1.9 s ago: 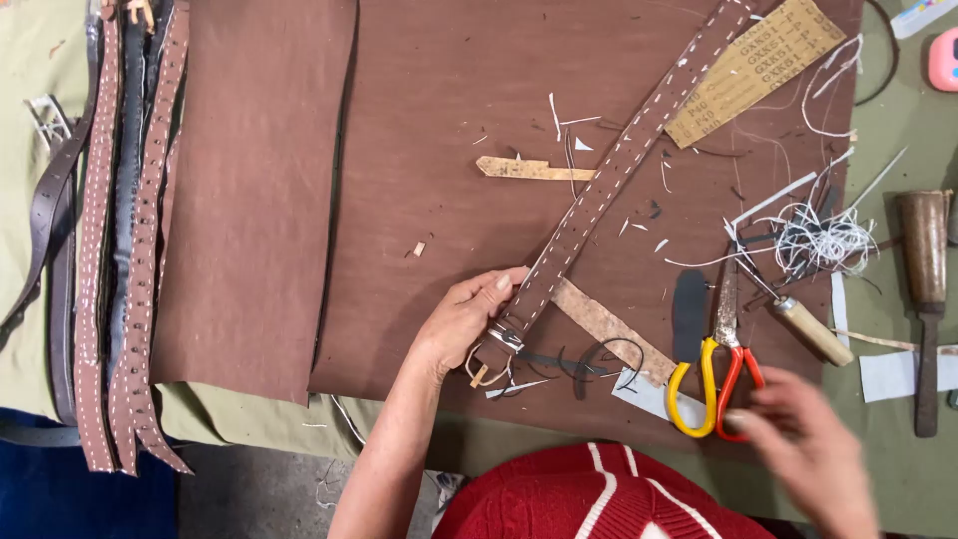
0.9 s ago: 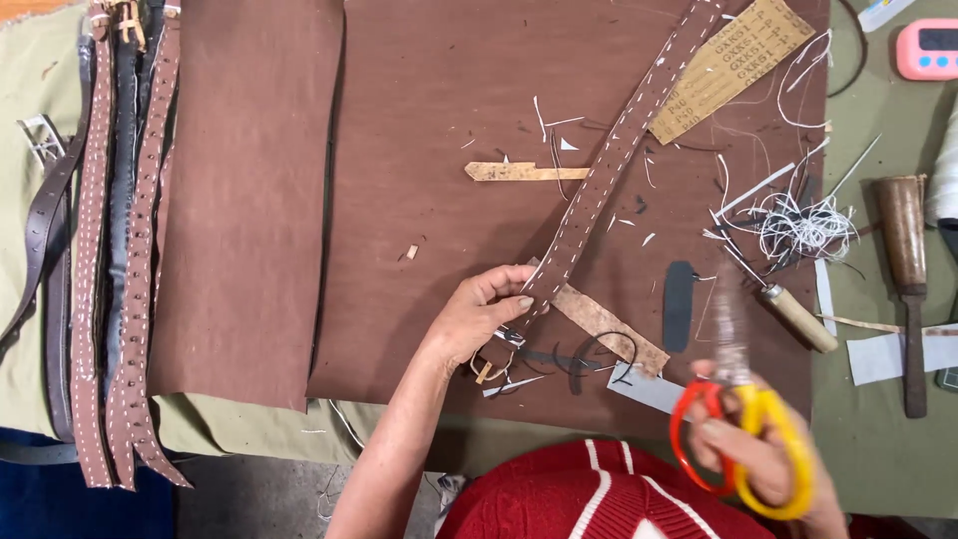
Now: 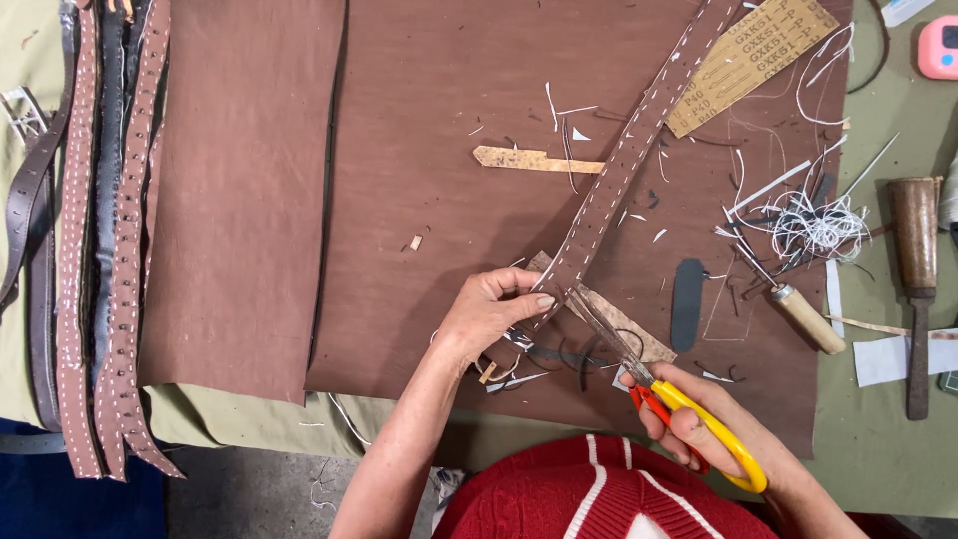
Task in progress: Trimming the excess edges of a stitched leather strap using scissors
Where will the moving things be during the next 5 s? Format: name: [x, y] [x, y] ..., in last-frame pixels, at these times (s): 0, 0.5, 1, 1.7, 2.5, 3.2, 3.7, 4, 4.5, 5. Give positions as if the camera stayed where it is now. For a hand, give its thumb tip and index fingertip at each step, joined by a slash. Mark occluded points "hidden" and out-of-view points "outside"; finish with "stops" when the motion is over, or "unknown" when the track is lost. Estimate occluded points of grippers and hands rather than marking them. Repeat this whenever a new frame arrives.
scissors with red and yellow handles: [647, 379] [646, 373] [647, 366] [663, 359] [667, 342] [624, 354] [629, 356] [630, 372] [654, 364] [674, 358]
brown white-stitched leather strap with buckle: [626, 156] [622, 158] [622, 157] [628, 160] [626, 161] [615, 160] [614, 160] [621, 161] [621, 179] [627, 178]
left hand: [550, 301]/[551, 292] [548, 301]/[552, 289] [545, 301]/[548, 290] [545, 301]/[554, 291] [538, 299]/[549, 296] [528, 289]/[536, 284] [528, 297]/[537, 270] [532, 296]/[536, 273] [534, 295]/[535, 260] [555, 305]/[559, 277]
right hand: [674, 411]/[619, 383] [666, 401]/[624, 382] [632, 435]/[653, 345] [644, 417]/[668, 328] [669, 371]/[669, 378] [607, 392]/[624, 329] [618, 388]/[614, 384] [618, 401]/[618, 386] [644, 389]/[622, 358] [658, 382]/[642, 358]

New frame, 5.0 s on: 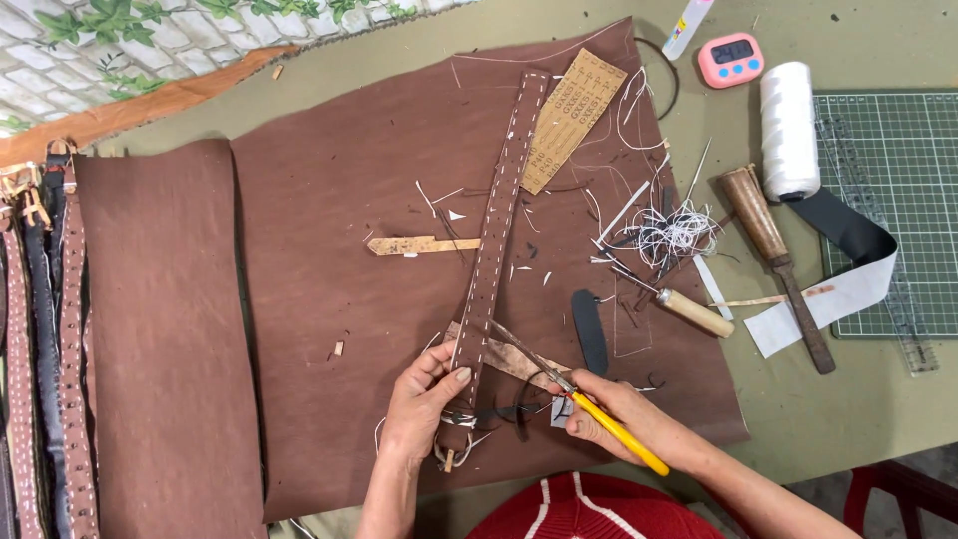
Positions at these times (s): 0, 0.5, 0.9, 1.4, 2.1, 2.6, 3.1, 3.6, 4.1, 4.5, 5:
scissors with red and yellow handles: [573, 392] [580, 391] [592, 392] [580, 409] [560, 414] [560, 415] [560, 416] [559, 416] [562, 415] [573, 406] [578, 408]
brown white-stitched leather strap with buckle: [495, 244] [499, 239] [496, 222] [495, 222] [480, 228] stops
left hand: [468, 372]/[467, 345] [474, 371]/[474, 350] [482, 344]/[467, 312] [495, 343]/[480, 301] [480, 341]/[481, 319] [475, 342]/[475, 314] [479, 338]/[479, 322] [475, 336]/[475, 325] [473, 337]/[477, 326] [475, 338]/[480, 326] [478, 339]/[486, 328]
right hand: [565, 418]/[553, 398] [573, 415]/[585, 413] [600, 407]/[561, 390] [590, 422]/[559, 421] [576, 411]/[541, 429] [581, 411]/[545, 432] [575, 406]/[543, 432] [587, 411]/[542, 432] [589, 403]/[545, 436] [617, 381]/[560, 436] [612, 383]/[571, 439]

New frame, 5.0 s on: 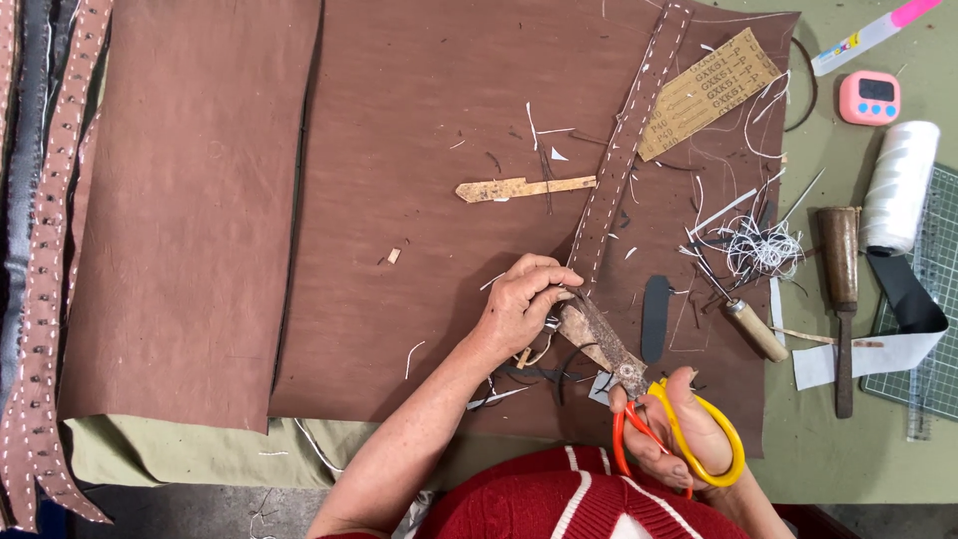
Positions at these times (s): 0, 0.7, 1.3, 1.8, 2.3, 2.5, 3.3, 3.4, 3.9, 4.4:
scissors with red and yellow handles: [638, 386] [632, 392] [668, 392] [680, 371] [681, 363] [680, 363] [686, 348] [686, 348] [692, 339] [682, 343]
right hand: [688, 372]/[617, 414] [659, 378]/[604, 412] [666, 389]/[637, 386] [674, 400]/[684, 338] [669, 395]/[684, 331] [667, 397]/[682, 330] [710, 373]/[684, 318] [693, 374]/[681, 313] [682, 386]/[675, 328] [669, 380]/[678, 311]

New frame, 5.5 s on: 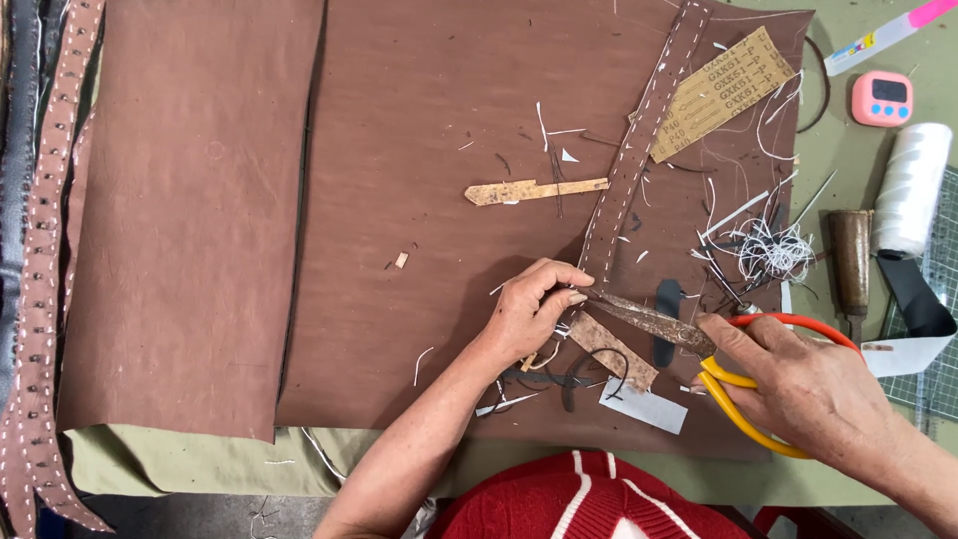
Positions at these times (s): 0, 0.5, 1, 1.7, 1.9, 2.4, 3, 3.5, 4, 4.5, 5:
right hand: [705, 382]/[705, 320] [725, 358]/[717, 319] [709, 376]/[699, 312] [691, 381]/[692, 319] [689, 379]/[694, 329] [693, 384]/[699, 321] [690, 373]/[699, 316] [686, 382]/[702, 321] [701, 370]/[696, 312] [706, 364]/[696, 311] [708, 361]/[703, 314]

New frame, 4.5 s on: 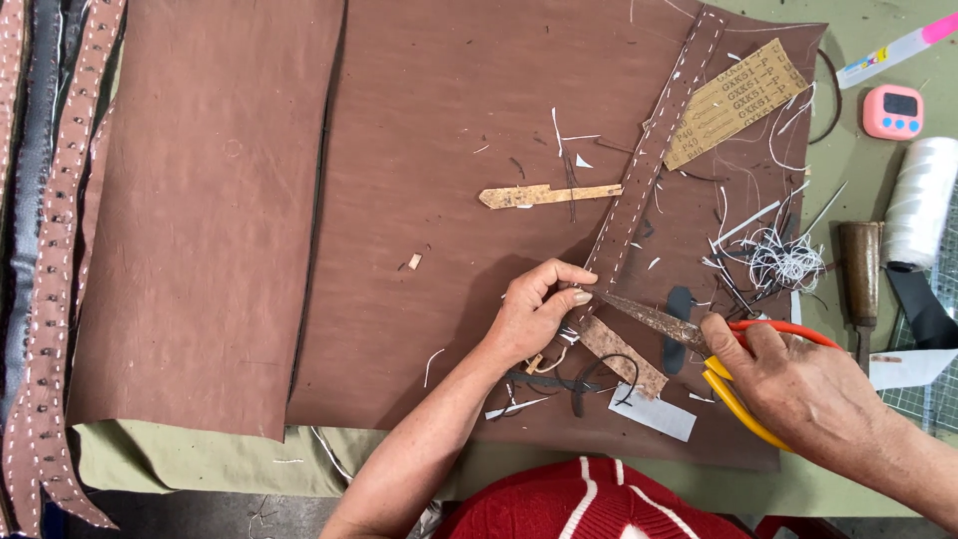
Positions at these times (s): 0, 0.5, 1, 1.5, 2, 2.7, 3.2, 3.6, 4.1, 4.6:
scissors with red and yellow handles: [709, 346] [710, 344] [702, 358] [704, 355] [702, 355] [701, 384] [684, 366] [677, 365] [666, 376] [672, 371]
left hand: [579, 293]/[590, 281] [579, 293]/[591, 281] [582, 294]/[593, 282] [586, 293]/[596, 277] [584, 295]/[597, 284] [588, 293]/[597, 280] [598, 297]/[595, 283] stops
right hand: [718, 373]/[709, 319] [719, 369]/[715, 323] [711, 383]/[705, 342] [712, 377]/[714, 335] [710, 374]/[706, 333] [673, 421]/[691, 376] [650, 402]/[694, 345] [642, 405]/[681, 346] [634, 415]/[674, 355] [646, 412]/[681, 352]

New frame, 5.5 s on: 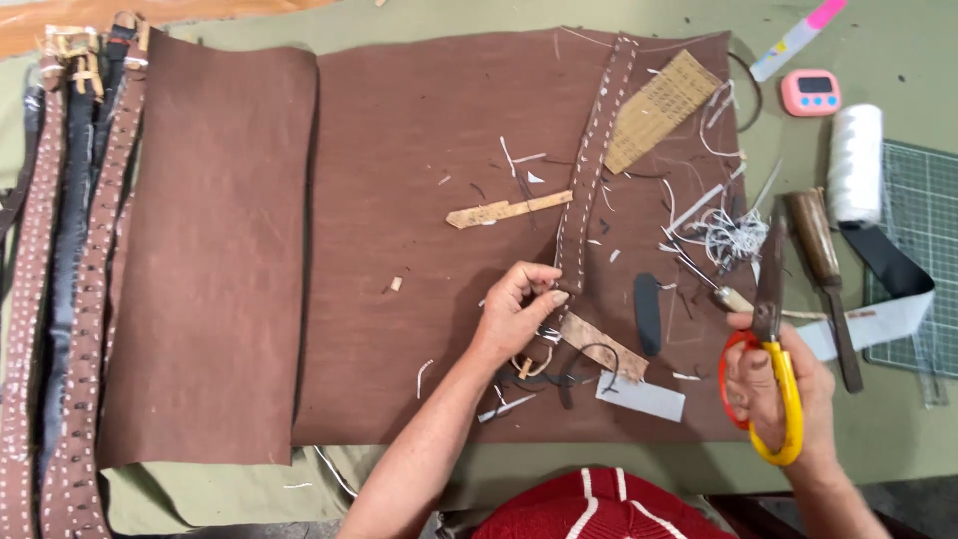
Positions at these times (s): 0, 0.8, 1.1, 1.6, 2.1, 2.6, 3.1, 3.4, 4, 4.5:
scissors with red and yellow handles: [766, 332] [766, 373] [757, 370] [764, 369] [759, 364] [758, 365] [756, 361] [753, 357] [641, 373] [613, 352]
brown white-stitched leather strap with buckle: [587, 186] [586, 210] [585, 212] [593, 212] [591, 199] [591, 197] [587, 205] [585, 204] [585, 203] [583, 193]
left hand: [560, 295]/[556, 275] [551, 300]/[560, 259] [556, 301]/[558, 259] [553, 295]/[561, 262] [552, 294]/[563, 259] [552, 294]/[563, 256] [558, 285]/[559, 263] [556, 291]/[563, 262] [553, 289]/[562, 261] [546, 281]/[549, 254]
right hand: [750, 349]/[731, 323] [764, 374]/[735, 365] [756, 371]/[728, 356] [758, 372]/[731, 362] [755, 372]/[727, 356] [758, 373]/[730, 356] [754, 367]/[726, 353] [757, 366]/[724, 351] [687, 381]/[613, 382] [646, 353]/[588, 364]

